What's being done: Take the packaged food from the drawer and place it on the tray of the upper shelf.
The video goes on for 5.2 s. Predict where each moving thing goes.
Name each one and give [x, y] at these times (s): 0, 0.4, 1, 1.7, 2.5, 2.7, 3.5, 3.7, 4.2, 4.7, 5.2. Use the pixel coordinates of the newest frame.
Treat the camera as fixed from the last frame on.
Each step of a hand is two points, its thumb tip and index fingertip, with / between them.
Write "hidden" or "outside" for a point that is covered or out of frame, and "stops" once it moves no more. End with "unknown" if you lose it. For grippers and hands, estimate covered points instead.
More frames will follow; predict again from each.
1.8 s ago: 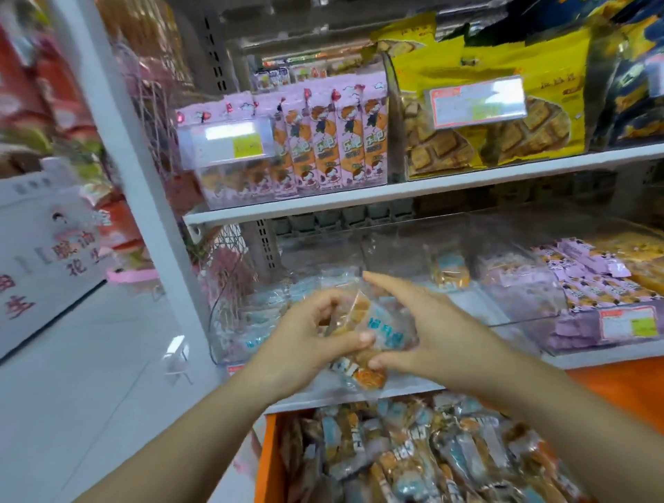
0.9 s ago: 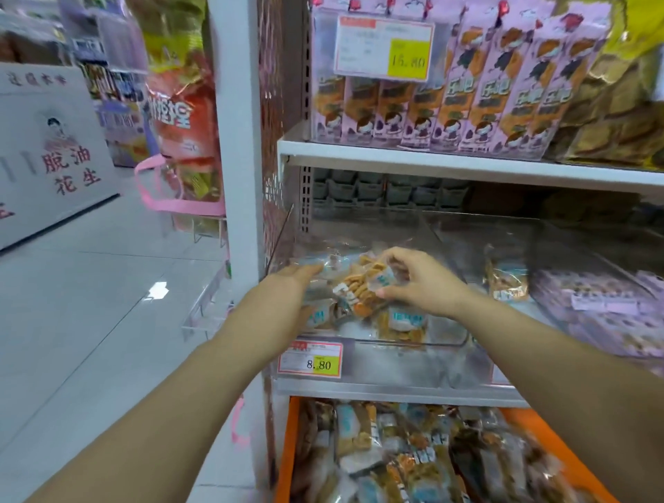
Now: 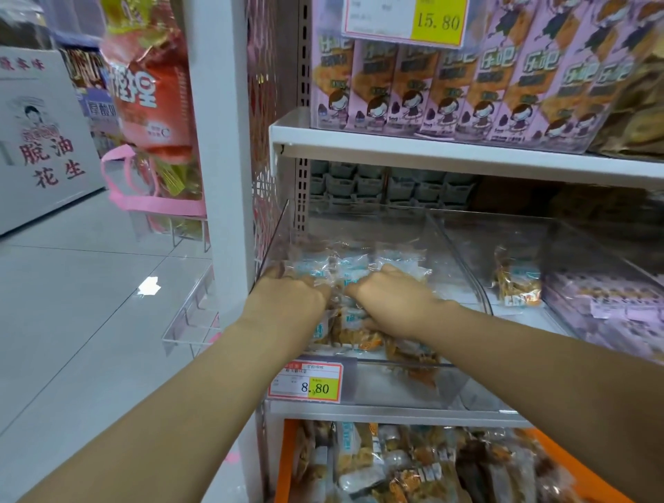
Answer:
clear snack packet with blue label: [353, 319] [352, 315] [352, 314] [354, 310] [354, 319] [351, 318] [367, 313] stops
clear snack packet with blue label: [413, 355] [413, 355] [413, 355] [413, 355] [413, 355] [413, 355] [418, 341] [415, 337] [421, 339] [423, 333] [411, 331]
left hand: [296, 303]/[325, 277] [300, 309]/[322, 281] [301, 310]/[321, 279] [301, 309]/[320, 279] [304, 311]/[323, 275] [303, 310]/[323, 276] [312, 312]/[336, 283] [313, 314]/[336, 284] [351, 304]/[357, 268] [331, 301]/[335, 277] [333, 300]/[333, 270]
right hand: [364, 308]/[344, 286] [367, 296]/[350, 285] [345, 318]/[347, 279] [347, 312]/[349, 253] [371, 323]/[343, 299] [373, 323]/[339, 288] [428, 316]/[387, 292] [422, 308]/[382, 290] [429, 316]/[411, 314] [433, 316]/[416, 309] [425, 304]/[396, 298]

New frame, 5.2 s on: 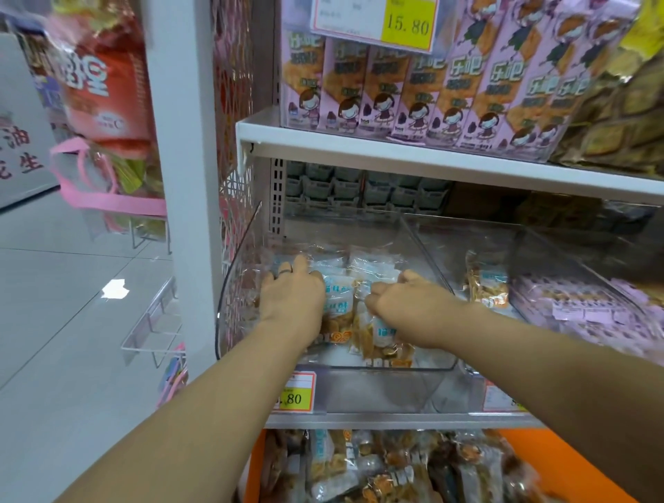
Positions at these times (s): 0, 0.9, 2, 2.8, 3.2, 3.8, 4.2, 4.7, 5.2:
clear snack packet with blue label: [384, 336] [392, 343] [389, 342] [395, 340] [395, 340] [395, 340] [390, 344] [393, 355] [393, 355]
clear snack packet with blue label: hidden hidden hidden [466, 342] [534, 274] [345, 330] [333, 330] [352, 265] [334, 329]
left hand: [307, 305]/[308, 274] [393, 361]/[402, 307] [387, 352]/[411, 317] [389, 342]/[398, 317] [419, 317]/[430, 282] [338, 316]/[338, 284] [334, 324]/[322, 295] [336, 270]/[324, 272] [300, 345]/[314, 310]
right hand: [398, 308]/[370, 302] [428, 362]/[436, 303] [436, 358]/[435, 291] [463, 326]/[469, 308] [549, 270]/[580, 243] [422, 308]/[408, 301] [385, 324]/[363, 295] [356, 276]/[356, 272] [338, 328]/[331, 307]

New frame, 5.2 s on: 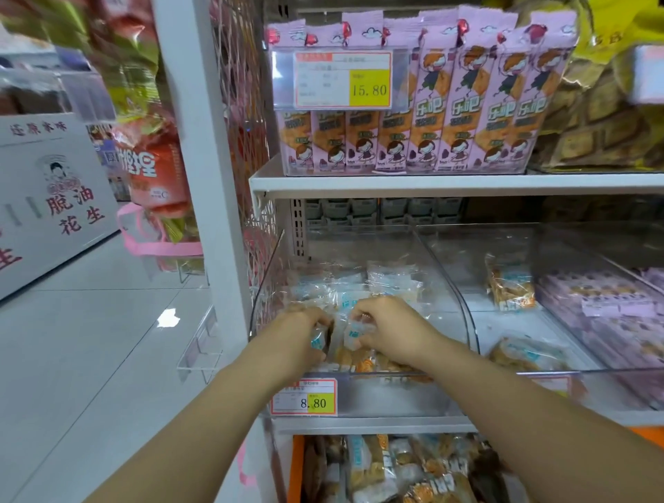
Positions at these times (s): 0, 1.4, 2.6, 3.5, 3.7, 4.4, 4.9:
clear snack packet with blue label: [529, 356] [529, 356] [554, 286] [440, 310] [419, 287] [377, 306] [352, 355]
clear snack packet with blue label: hidden hidden [542, 292] [325, 306] [329, 306] [339, 307] hidden
left hand: [324, 356]/[334, 324] [336, 314]/[344, 307] [481, 324]/[500, 286] [310, 299]/[309, 293] [324, 296]/[324, 287] [364, 326]/[346, 266] [305, 356]/[310, 355]
right hand: [358, 339]/[350, 320] [382, 326]/[361, 309] [526, 301]/[546, 260] [433, 312]/[457, 241] [418, 288]/[434, 222] [373, 308]/[355, 260] [358, 362]/[352, 337]

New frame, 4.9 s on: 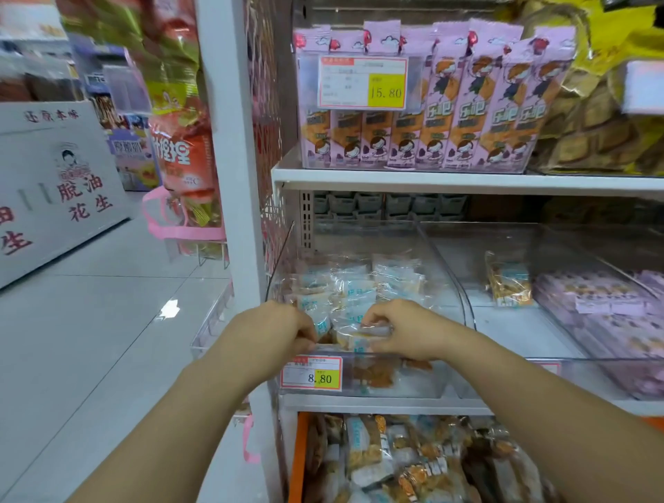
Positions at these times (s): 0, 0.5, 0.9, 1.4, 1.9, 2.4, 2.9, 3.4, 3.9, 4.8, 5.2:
clear snack packet with blue label: [358, 337] [357, 339] [361, 342] [342, 326] [324, 341] [323, 342] [320, 331] [309, 272] [299, 286] [281, 281] [284, 276]
clear snack packet with blue label: hidden hidden hidden hidden hidden hidden [399, 316] [314, 336] [303, 341] [294, 334] [297, 329]
left hand: [314, 336]/[318, 337] [309, 331]/[324, 321] [301, 321]/[319, 306] [307, 309]/[321, 293] [303, 333]/[316, 323] [298, 335]/[315, 337] [285, 319]/[307, 312] [284, 266]/[282, 268] [275, 286]/[276, 279] [259, 268]/[262, 268] [262, 263]/[263, 264]
right hand: [363, 344]/[357, 323] [363, 332]/[364, 312] [371, 336]/[372, 332] [350, 310]/[349, 313] [328, 337]/[324, 324] [328, 347]/[327, 349] [410, 290]/[402, 290] [324, 337]/[320, 330] [376, 337]/[368, 334] [311, 339]/[313, 351] [295, 336]/[320, 355]

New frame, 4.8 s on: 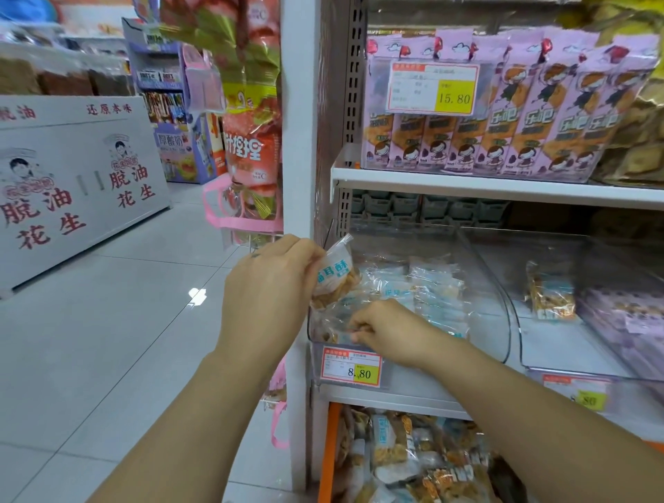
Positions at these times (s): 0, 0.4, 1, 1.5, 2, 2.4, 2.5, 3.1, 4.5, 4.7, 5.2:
clear snack packet with blue label: [332, 275] [335, 270] [334, 278] [375, 291] [411, 347] [395, 340] [399, 340] stops
clear snack packet with blue label: hidden hidden hidden hidden hidden hidden hidden hidden [512, 482] [512, 489] outside
left hand: [315, 261]/[317, 261] [318, 256]/[318, 257] [318, 263]/[318, 265] [360, 275]/[363, 274] [403, 315]/[408, 300] [368, 326]/[374, 321] [369, 319]/[377, 313] [435, 480]/[443, 472] outside outside outside
right hand: [352, 333]/[354, 345] [339, 329]/[363, 348] [353, 349]/[365, 334] [402, 318]/[401, 289] [417, 343]/[407, 320] [399, 337]/[399, 323] [398, 333]/[401, 315] [511, 491]/[505, 480] outside/[515, 450] outside/[507, 472] outside/[503, 482]

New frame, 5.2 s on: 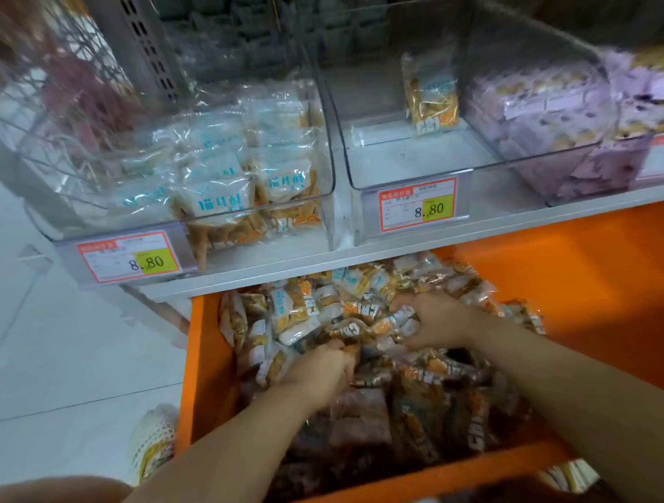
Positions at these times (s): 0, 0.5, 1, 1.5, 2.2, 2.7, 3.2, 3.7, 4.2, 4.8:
clear snack packet with blue label: [348, 353] [331, 266] outside [425, 76] outside outside outside [458, 45] [498, 85] [245, 92]
clear snack packet with blue label: [395, 325] [493, 255] [623, 30] [529, 118] outside outside [623, 17] outside [558, 82] [266, 103]
clear snack packet with white back: [360, 417] [387, 427] outside hidden hidden hidden hidden hidden [633, 43] [462, 117]
left hand: [343, 378]/[350, 378] [335, 310]/[356, 308] [439, 37]/[450, 13] [434, 119]/[442, 124] [447, 5]/outside outside outside [468, 57]/outside outside [246, 104]/[215, 15]
right hand: [401, 342]/[387, 310] [476, 309]/[454, 228] [584, 65]/outside [513, 115]/[514, 77] outside [648, 22]/outside [590, 69]/[618, 34] outside [607, 48]/[611, 7] [407, 122]/[401, 78]

